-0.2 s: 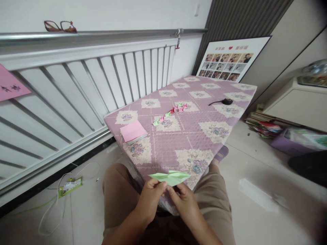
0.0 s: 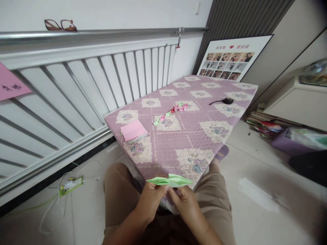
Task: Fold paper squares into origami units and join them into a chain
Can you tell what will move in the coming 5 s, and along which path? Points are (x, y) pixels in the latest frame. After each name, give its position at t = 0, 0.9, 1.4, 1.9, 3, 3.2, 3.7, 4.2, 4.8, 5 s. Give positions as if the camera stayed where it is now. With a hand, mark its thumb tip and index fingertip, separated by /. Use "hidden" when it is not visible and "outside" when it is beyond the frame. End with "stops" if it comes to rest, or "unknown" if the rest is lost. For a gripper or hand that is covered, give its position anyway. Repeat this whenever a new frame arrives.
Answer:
light green folded paper: (170, 181) (164, 187) (168, 181) (168, 177) (166, 194) (167, 195) (169, 188) (172, 181) (172, 177) (172, 180)
left hand: (168, 184)/(169, 183) (165, 191)/(168, 192) (162, 185)/(160, 167) (162, 187)/(169, 179) (158, 191)/(163, 192) (158, 197)/(167, 197) (163, 199)/(164, 200) (167, 181)/(163, 169) (174, 183)/(175, 184) (173, 187)/(175, 187)
right hand: (169, 186)/(166, 188) (175, 188)/(175, 194) (172, 186)/(171, 186) (172, 185)/(170, 183) (174, 200)/(164, 201) (172, 199)/(168, 205) (176, 199)/(175, 202) (177, 183)/(183, 193) (178, 181)/(180, 188) (178, 178)/(177, 180)

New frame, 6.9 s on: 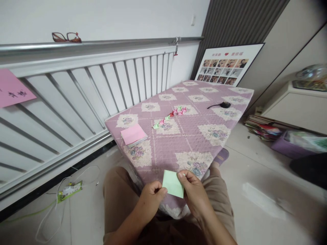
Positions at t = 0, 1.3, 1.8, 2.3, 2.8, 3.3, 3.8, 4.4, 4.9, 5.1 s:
light green folded paper: (173, 184) (170, 177) (169, 179) (170, 176) (167, 176) (168, 176) (170, 177) stops
left hand: (165, 189)/(162, 196) (169, 193)/(171, 184) (169, 208)/(169, 187) (169, 204)/(170, 186) (168, 205)/(167, 185) (169, 202)/(164, 179) (168, 203)/(163, 180) (167, 205)/(168, 185) stops
right hand: (178, 173)/(178, 176) (174, 184)/(171, 173) (174, 198)/(172, 178) (166, 199)/(162, 176) (166, 195)/(163, 175) (167, 194)/(162, 176) (167, 202)/(163, 184) (178, 204)/(172, 190) (183, 182)/(181, 174) (175, 176)/(173, 168)

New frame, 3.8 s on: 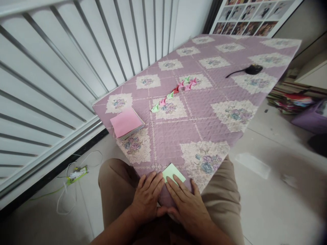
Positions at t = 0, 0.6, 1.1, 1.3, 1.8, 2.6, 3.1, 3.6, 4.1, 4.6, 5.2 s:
left hand: (171, 210)/(165, 180) (169, 210)/(171, 186) (169, 209)/(172, 189) (168, 209)/(172, 189) (166, 177)/(165, 171) (165, 176)/(164, 176) (163, 178)/(166, 178) (164, 189)/(171, 183) (160, 192)/(168, 186) (166, 180)/(163, 169) (165, 180)/(164, 171)
right hand: (170, 204)/(165, 184) (183, 209)/(176, 193) (191, 184)/(187, 173) (180, 178)/(178, 167) (176, 178)/(175, 167) (178, 179)/(177, 172) (180, 181)/(178, 181) (181, 190)/(176, 183) (182, 191)/(179, 187) (177, 181)/(180, 172) (178, 182)/(179, 172)

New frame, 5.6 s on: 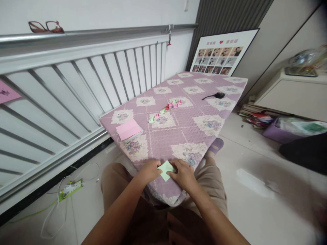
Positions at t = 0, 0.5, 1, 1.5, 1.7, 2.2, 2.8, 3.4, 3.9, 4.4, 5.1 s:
left hand: (160, 171)/(159, 171) (159, 166)/(160, 167) (156, 178)/(161, 176) (161, 179)/(160, 176) (159, 174)/(158, 175) (158, 171)/(156, 172) (163, 174)/(163, 175) (159, 179)/(163, 175) (159, 170)/(160, 168) (162, 176)/(164, 170) (163, 175)/(164, 170)
right hand: (170, 172)/(170, 164) (172, 166)/(169, 167) (171, 183)/(167, 173) (171, 176)/(168, 175) (169, 173)/(170, 174) (169, 169)/(174, 174) (171, 170)/(169, 170) (172, 183)/(166, 173) (171, 182)/(167, 176) (170, 186)/(167, 174) (169, 170)/(169, 173)

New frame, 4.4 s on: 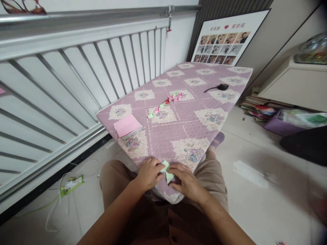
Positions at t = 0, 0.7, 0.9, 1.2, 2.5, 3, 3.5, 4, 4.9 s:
light green folded paper: (167, 171) (166, 167) (167, 165) (169, 167) (162, 171) (162, 168) (162, 168) (160, 169) (158, 169)
left hand: (162, 174)/(165, 167) (163, 172)/(165, 168) (164, 169)/(164, 168) (164, 166)/(165, 167) (158, 169)/(159, 168) (162, 185)/(164, 170) (162, 189)/(164, 173) (160, 188)/(163, 173) (158, 175)/(159, 175)
right hand: (171, 183)/(167, 172) (170, 168)/(170, 171) (168, 168)/(168, 169) (168, 173)/(166, 166) (167, 169)/(165, 169) (170, 175)/(164, 169) (172, 178)/(166, 171) (163, 165)/(165, 166) (162, 170)/(166, 175)

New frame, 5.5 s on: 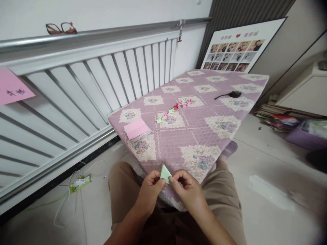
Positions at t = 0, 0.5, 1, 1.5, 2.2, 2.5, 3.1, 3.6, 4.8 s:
light green folded paper: (165, 174) (166, 185) (167, 188) (169, 189) (179, 207) (176, 200) (171, 193) (171, 184) (174, 179)
left hand: (166, 180)/(164, 181) (162, 183)/(162, 182) (161, 185)/(164, 183) (165, 182)/(166, 177) (176, 206)/(169, 199) (174, 198)/(167, 193) (170, 193)/(167, 193) (173, 191)/(170, 180) (176, 186)/(180, 183)
right hand: (170, 177)/(174, 182) (168, 181)/(170, 183) (169, 184)/(166, 189) (172, 191)/(168, 193) (178, 202)/(181, 206) (178, 198)/(176, 203) (177, 190)/(175, 193) (176, 182)/(177, 187) (178, 173)/(181, 178)

